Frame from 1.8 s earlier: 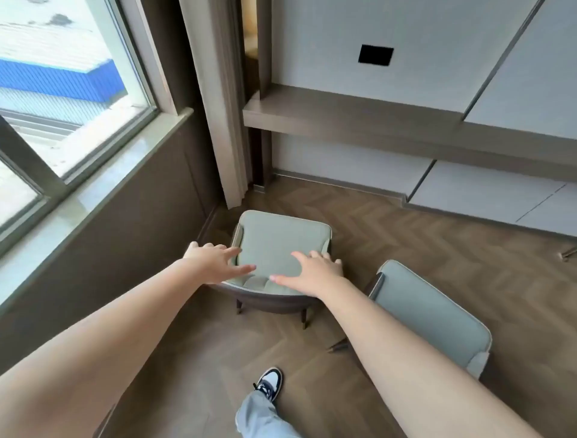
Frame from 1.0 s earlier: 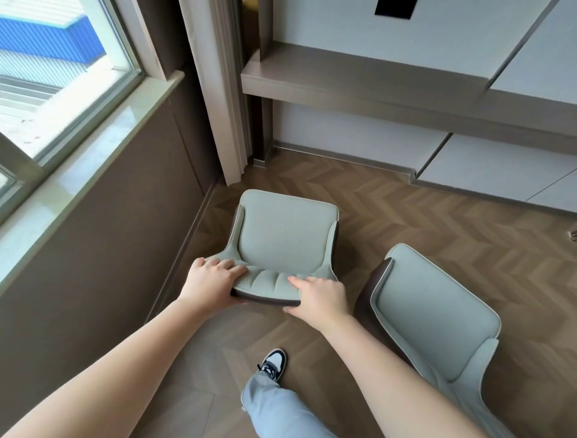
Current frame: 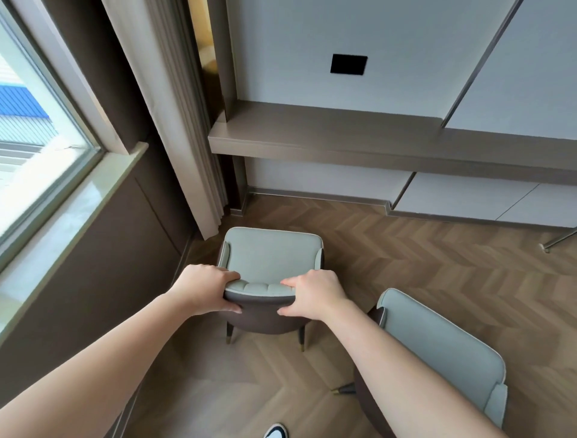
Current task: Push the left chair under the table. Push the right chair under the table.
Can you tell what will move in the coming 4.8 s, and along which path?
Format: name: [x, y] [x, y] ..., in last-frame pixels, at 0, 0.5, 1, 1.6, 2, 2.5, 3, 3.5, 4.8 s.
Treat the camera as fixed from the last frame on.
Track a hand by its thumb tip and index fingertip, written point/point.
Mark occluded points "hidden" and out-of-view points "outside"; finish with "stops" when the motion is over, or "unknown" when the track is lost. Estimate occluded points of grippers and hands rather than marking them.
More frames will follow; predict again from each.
green and brown padded chair: [269, 278] [266, 250] [268, 217] [274, 169] [275, 156] [280, 152] [284, 157] [285, 161] [293, 187]
left hand: [246, 307]/[242, 282] [245, 261]/[239, 243] [252, 224]/[244, 212] [264, 170]/[254, 161] [268, 155]/[259, 147] [275, 145]/[270, 138] [280, 152]/[275, 144] [276, 157]/[275, 145] [320, 204]/[314, 166]
right hand: [277, 309]/[285, 283] [271, 264]/[281, 244] [276, 227]/[283, 211] [284, 171]/[290, 161] [286, 155]/[291, 147] [294, 147]/[295, 140] [300, 152]/[300, 144] [301, 159]/[304, 149] [390, 207]/[399, 175]

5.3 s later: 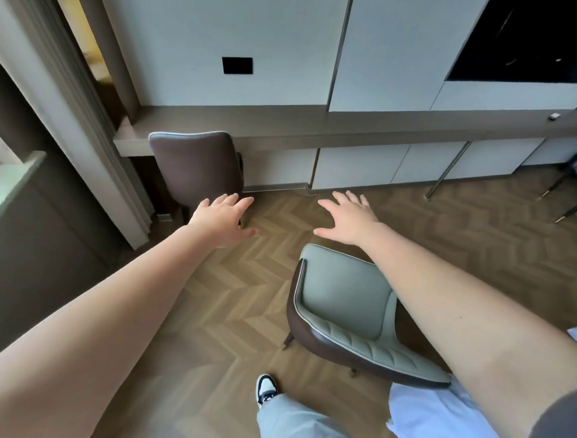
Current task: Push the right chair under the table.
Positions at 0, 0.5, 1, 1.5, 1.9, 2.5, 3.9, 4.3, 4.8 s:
green and brown padded chair: [347, 316] [347, 316] [382, 323] [381, 320] [379, 322] [360, 309] [338, 198] [335, 171] [331, 150]
left hand: [260, 230]/[252, 196] [347, 324]/[330, 278] [355, 381]/[354, 333] [352, 366]/[353, 336] [356, 367]/[354, 344] [360, 360]/[350, 333] [336, 211]/[326, 202] [334, 181]/[324, 173] [328, 158]/[319, 153]
right hand: [318, 232]/[324, 203] [376, 320]/[384, 289] [395, 395]/[396, 353] [392, 384]/[391, 346] [394, 382]/[391, 346] [397, 361]/[386, 325] [363, 210]/[355, 197] [355, 178]/[347, 168] [347, 155]/[340, 148]

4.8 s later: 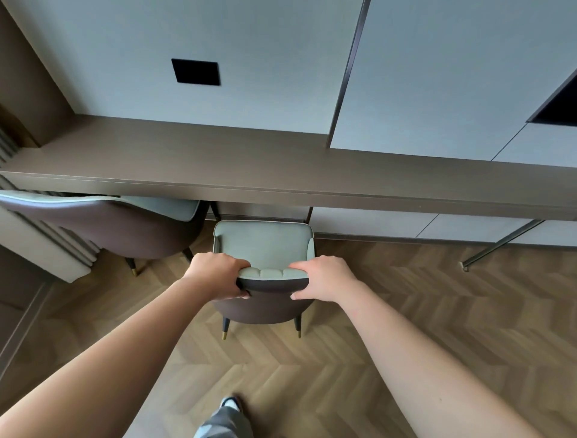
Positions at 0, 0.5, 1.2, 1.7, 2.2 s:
green and brown padded chair: [264, 273] [263, 220] [260, 199] [256, 206] [253, 203]
left hand: [249, 293]/[241, 274] [251, 234]/[245, 220] [249, 207]/[245, 196] [244, 224]/[245, 207] [246, 217]/[240, 196]
right hand: [288, 292]/[287, 264] [285, 234]/[284, 214] [279, 206]/[278, 194] [273, 225]/[274, 208] [271, 226]/[276, 204]

